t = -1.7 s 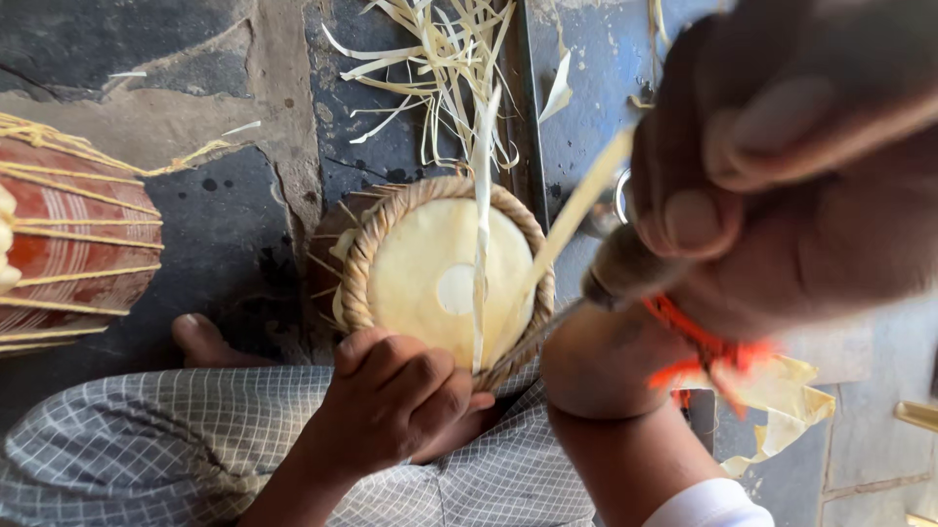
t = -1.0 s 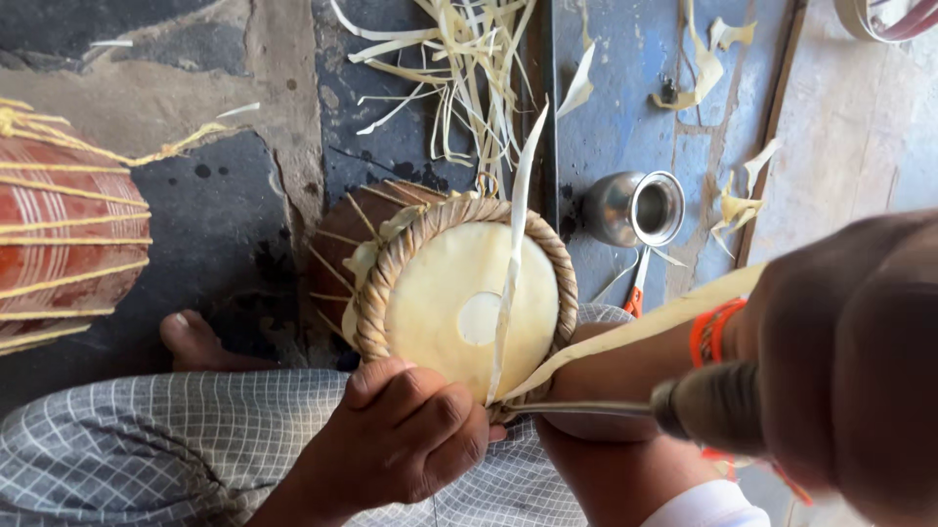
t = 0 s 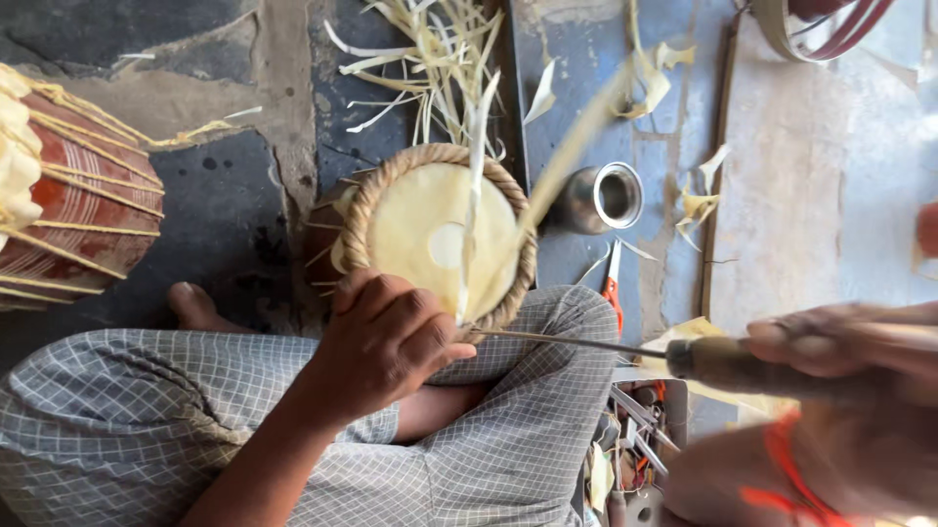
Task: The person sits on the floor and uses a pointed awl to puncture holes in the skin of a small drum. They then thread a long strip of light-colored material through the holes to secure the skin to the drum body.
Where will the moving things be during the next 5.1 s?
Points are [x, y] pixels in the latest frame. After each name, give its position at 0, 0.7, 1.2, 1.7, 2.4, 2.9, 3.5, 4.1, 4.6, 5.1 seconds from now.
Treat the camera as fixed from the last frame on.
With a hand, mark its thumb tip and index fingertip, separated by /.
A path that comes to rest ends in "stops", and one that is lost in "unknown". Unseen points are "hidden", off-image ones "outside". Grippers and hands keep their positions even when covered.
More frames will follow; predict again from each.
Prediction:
wooden-handled awl: [674, 357] [660, 381] [652, 389] [648, 384] [634, 375] [619, 378] [625, 359] [626, 348] [562, 411] [611, 382]
left hand: [474, 357]/[446, 331] [469, 354]/[443, 328] [468, 353]/[445, 326] [468, 352]/[446, 328] [468, 346]/[443, 323] [468, 343]/[441, 321] [469, 342]/[441, 320] [470, 346]/[447, 327] [469, 346]/[455, 312] [470, 338]/[464, 307]
right hand: [875, 395]/[821, 329] [720, 425]/[657, 359] [696, 430]/[648, 369] [689, 422]/[643, 370] [677, 426]/[644, 373] [662, 419]/[632, 370] [674, 392]/[630, 350] [694, 405]/[644, 355] [582, 464]/[574, 410] [653, 416]/[614, 368]

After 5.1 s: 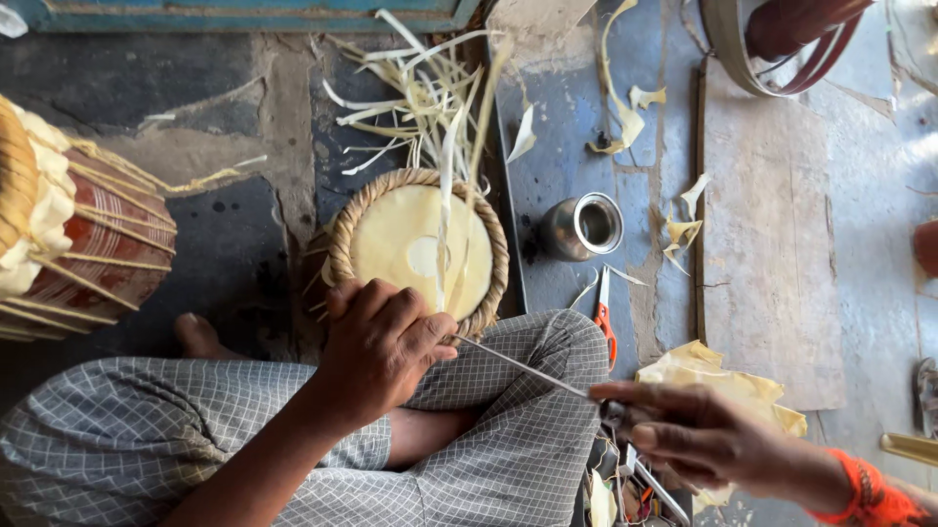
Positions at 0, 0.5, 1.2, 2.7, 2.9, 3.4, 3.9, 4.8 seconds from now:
small drum with braided rim: [415, 252] [415, 253] [399, 250] [429, 257] [435, 262] [431, 268] [447, 285] [448, 315]
wooden-handled awl: [598, 401] [561, 420] [530, 428] [503, 424] [482, 456] [462, 449] [450, 449] [488, 505]
pale hide lacing strip: [446, 205] [446, 205] [446, 205] [446, 205] [446, 205] [446, 205] [463, 228] [334, 392]
left hand: [457, 356]/[451, 325] [455, 359]/[453, 322] [452, 343]/[448, 309] [448, 356]/[448, 330] [444, 356]/[449, 335] [440, 347]/[446, 333] [412, 331]/[440, 284] [447, 346]/[433, 336]
right hand: [640, 433]/[601, 387] [600, 455]/[579, 417] [556, 469]/[542, 420] [500, 476]/[492, 433] [485, 473]/[458, 474] [461, 454]/[439, 470] [438, 453]/[415, 456] [504, 434]/[480, 410]

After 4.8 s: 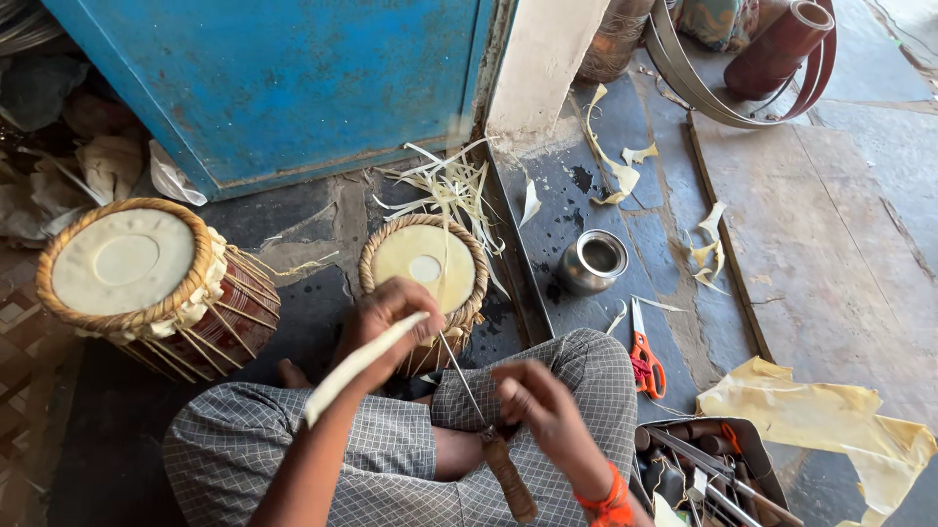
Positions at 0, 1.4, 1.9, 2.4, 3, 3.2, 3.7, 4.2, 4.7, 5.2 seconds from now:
small drum with braided rim: [424, 278] [424, 278] [412, 270] [398, 270] [405, 267] [412, 267] [409, 259] [403, 262] [408, 275] [411, 268]
wooden-handled awl: [488, 435] [488, 435] [477, 412] [474, 408] [472, 407] [473, 407] [474, 404] [472, 419] [469, 439] [469, 439]
pale hide lacing strip: [363, 359] [454, 344] [424, 273] [419, 266] [433, 266] [433, 269] [435, 264] [420, 267] [445, 340] [448, 375]
left hand: [443, 321]/[431, 315] [468, 379]/[457, 385] [411, 304]/[395, 312] [413, 301]/[397, 308] [431, 310]/[421, 308] [434, 311]/[423, 313] [438, 311]/[424, 307] [416, 312]/[403, 302] [419, 313]/[405, 300] [426, 340]/[416, 313]
right hand: [501, 386]/[488, 381] [489, 402]/[490, 400] [461, 450]/[467, 412] [463, 439]/[465, 419] [467, 432]/[465, 432] [485, 412]/[468, 432] [484, 432]/[469, 431] [469, 456]/[464, 442] [481, 355]/[489, 363] [488, 347]/[469, 369]

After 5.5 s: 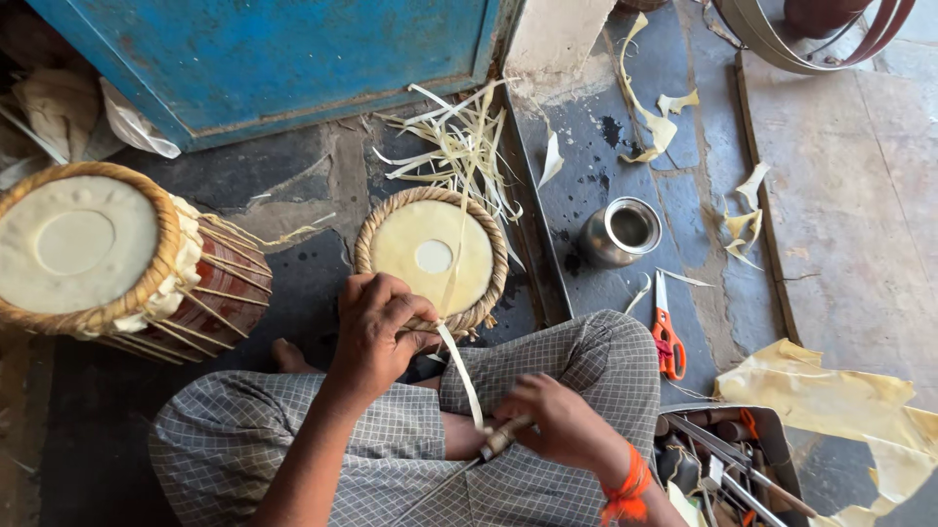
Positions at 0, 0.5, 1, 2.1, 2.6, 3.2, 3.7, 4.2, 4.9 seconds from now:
small drum with braided rim: [431, 261] [438, 266] [423, 262] [421, 269] [424, 270] [414, 259] [399, 249] [424, 265] [444, 344]
wooden-handled awl: [491, 446] [503, 455] [613, 314] hidden hidden hidden [637, 254] [620, 373] [628, 465]
left hand: [442, 338]/[430, 314] [454, 318]/[435, 293] [458, 290]/[442, 282] [460, 327]/[452, 309] [458, 325]/[453, 307] [442, 305]/[441, 275] [465, 365]/[464, 315] [446, 280]/[386, 232] [453, 329]/[465, 294]
right hand: [506, 427]/[490, 412] [521, 456]/[509, 430] [777, 273]/[717, 280] unknown

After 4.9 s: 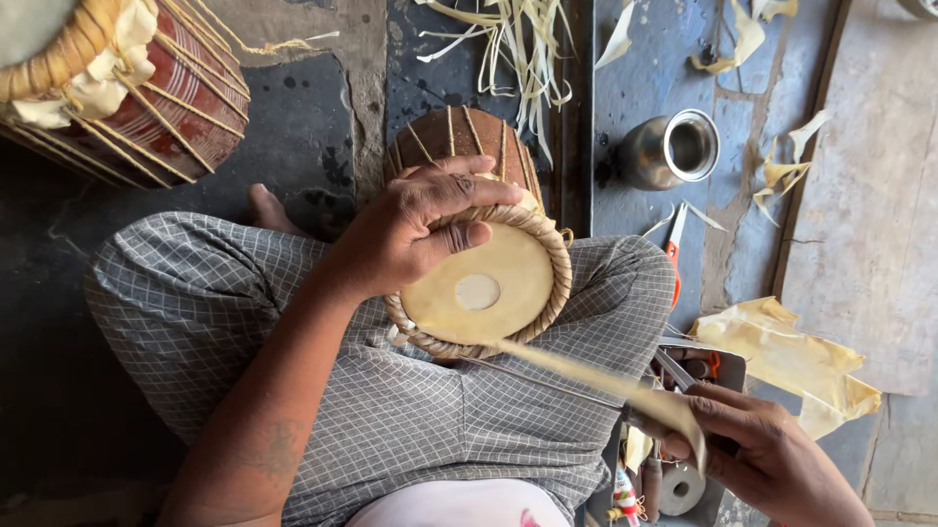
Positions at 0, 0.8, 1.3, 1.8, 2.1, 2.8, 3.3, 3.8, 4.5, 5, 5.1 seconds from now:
small drum with braided rim: [475, 252] [487, 200] [496, 126] [504, 65] [502, 51] [507, 48] [515, 59] [505, 104] [513, 115] [508, 105] [505, 105]
wooden-handled awl: [627, 413] [668, 366] [710, 354] [652, 319] [619, 275] [615, 251] [613, 264] [614, 337] [922, 304] [793, 219] [788, 195]
pale hide lacing strip: [399, 338] [399, 338] [399, 338] outside outside outside [548, 71] [550, 265] [479, 326] [569, 301] [574, 301]
left hand: [492, 237]/[516, 198] [469, 126]/[478, 87] [499, 224]/[531, 181] [560, 54]/[515, 61] [560, 26]/[520, 34] [563, 19]/[519, 26] [559, 53]/[526, 52] [525, 185]/[525, 167] [524, 201]/[526, 191] [527, 213]/[527, 197] [529, 212]/[526, 195]
right hand: [678, 448]/[648, 392] [738, 417]/[712, 354] [745, 418]/[722, 356] [672, 375]/[684, 324] [622, 326]/[653, 274] [615, 303]/[644, 254] [617, 319]/[640, 269] [632, 385]/[634, 338] outside outside outside

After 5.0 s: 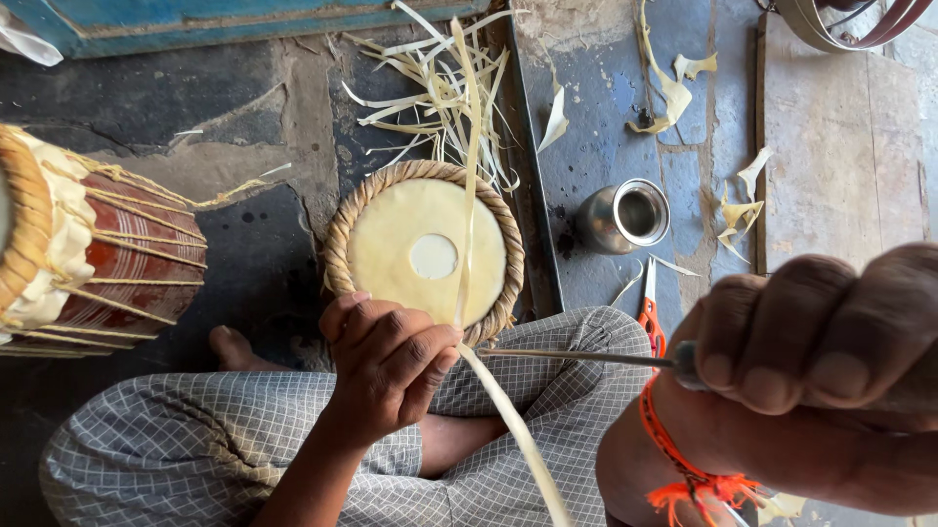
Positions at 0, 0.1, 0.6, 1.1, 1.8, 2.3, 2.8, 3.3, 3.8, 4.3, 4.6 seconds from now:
small drum with braided rim: [424, 253] [422, 253] [422, 255] [419, 258] [419, 264] [420, 264] [419, 264] [402, 263] [406, 300] [431, 282] [420, 269]
wooden-handled awl: [682, 363] [664, 353] [626, 357] [695, 402] [731, 416] [732, 429] [725, 430] [662, 405] [601, 286] [573, 232] [575, 232]
pale hide lacing strip: [516, 427] [520, 426] [478, 395] [474, 394] [475, 406] [475, 403] [471, 402] [456, 437] stops
left hand: [457, 352]/[458, 333] [459, 351]/[456, 331] [467, 358]/[462, 329] [465, 357]/[462, 331] [465, 361]/[459, 335] [464, 361]/[459, 335] [462, 359]/[459, 334] [508, 354]/[498, 317] [489, 350]/[486, 325] [497, 326]/[483, 307] [499, 319]/[485, 299]
right hand: [891, 429]/[854, 406] [901, 420]/[838, 418] [871, 439]/[741, 400] [834, 504]/[725, 423] outside outside outside/[911, 405] [805, 519]/[751, 330] [529, 421]/[604, 120] [461, 373]/[423, 83] [415, 390]/[377, 83]

